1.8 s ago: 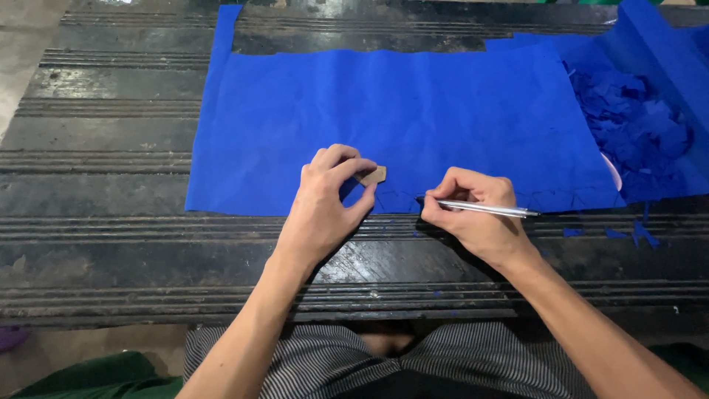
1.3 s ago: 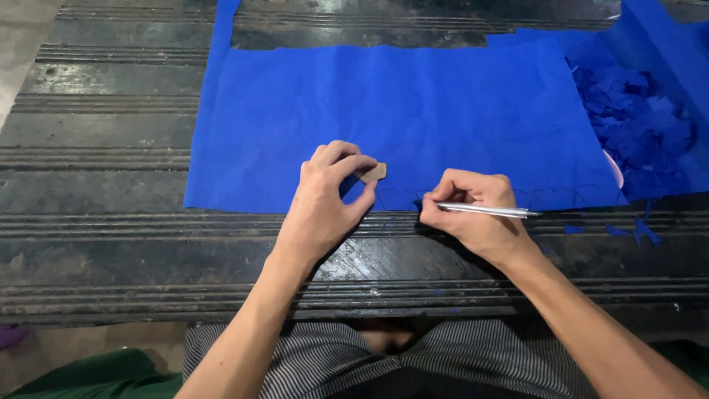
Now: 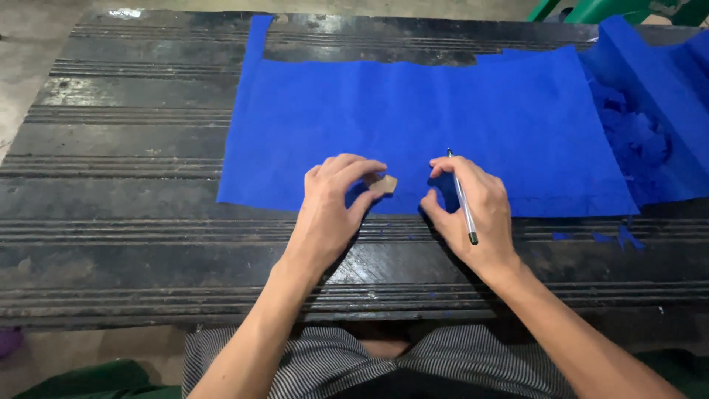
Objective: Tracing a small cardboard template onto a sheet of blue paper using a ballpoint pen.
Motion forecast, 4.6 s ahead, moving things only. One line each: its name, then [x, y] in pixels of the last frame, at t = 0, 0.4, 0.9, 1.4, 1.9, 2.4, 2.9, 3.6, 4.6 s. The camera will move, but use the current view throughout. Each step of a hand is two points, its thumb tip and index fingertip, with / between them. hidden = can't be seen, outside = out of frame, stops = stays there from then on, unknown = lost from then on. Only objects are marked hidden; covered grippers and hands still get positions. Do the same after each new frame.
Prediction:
small cardboard template: [384, 185] [390, 201] [395, 205] stops
clear ballpoint pen: [462, 197] [478, 196] [464, 214] [453, 213] [453, 212] [480, 198] [479, 197] [467, 202] [458, 197]
left hand: [383, 194]/[387, 169] [389, 213]/[391, 196] [385, 215]/[386, 209] [380, 210]/[385, 204] [383, 208]/[388, 203] [383, 211]/[382, 209] [384, 209]/[377, 207] [388, 205]/[389, 201] [392, 205]/[395, 202]
right hand: [430, 191]/[434, 181] [452, 178]/[438, 172] [420, 196]/[411, 189] [398, 215]/[406, 198] [399, 212]/[408, 199] [448, 176]/[425, 158] [441, 181]/[434, 164] [418, 213]/[422, 204] [410, 213]/[411, 208]

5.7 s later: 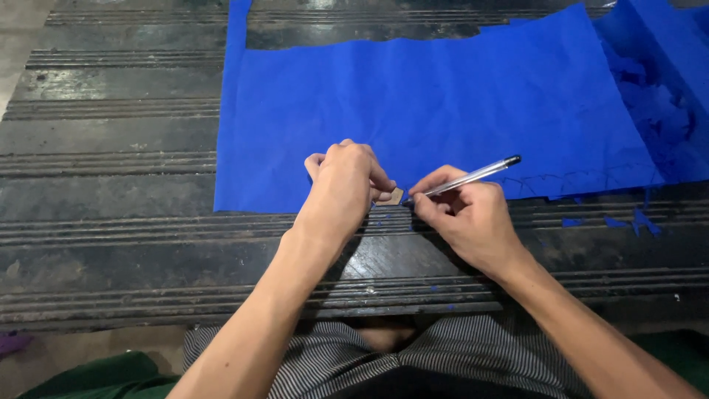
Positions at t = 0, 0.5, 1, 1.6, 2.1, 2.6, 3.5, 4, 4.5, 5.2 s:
clear ballpoint pen: [461, 181] [471, 172] [459, 180] [498, 162] [463, 153] [442, 159] [440, 158] [439, 158] [406, 131] [413, 132]
left hand: [390, 197]/[392, 192] [387, 197]/[393, 194] [389, 200]/[390, 196] [393, 199]/[386, 186] [380, 206]/[386, 213] stops
right hand: [413, 198]/[414, 193] [424, 187]/[421, 183] [413, 195]/[414, 192] [453, 168]/[445, 165] [415, 169]/[409, 172] [394, 177]/[391, 176] [394, 178]/[392, 178] [394, 178]/[394, 179] [385, 164]/[388, 169] [386, 167]/[387, 169]

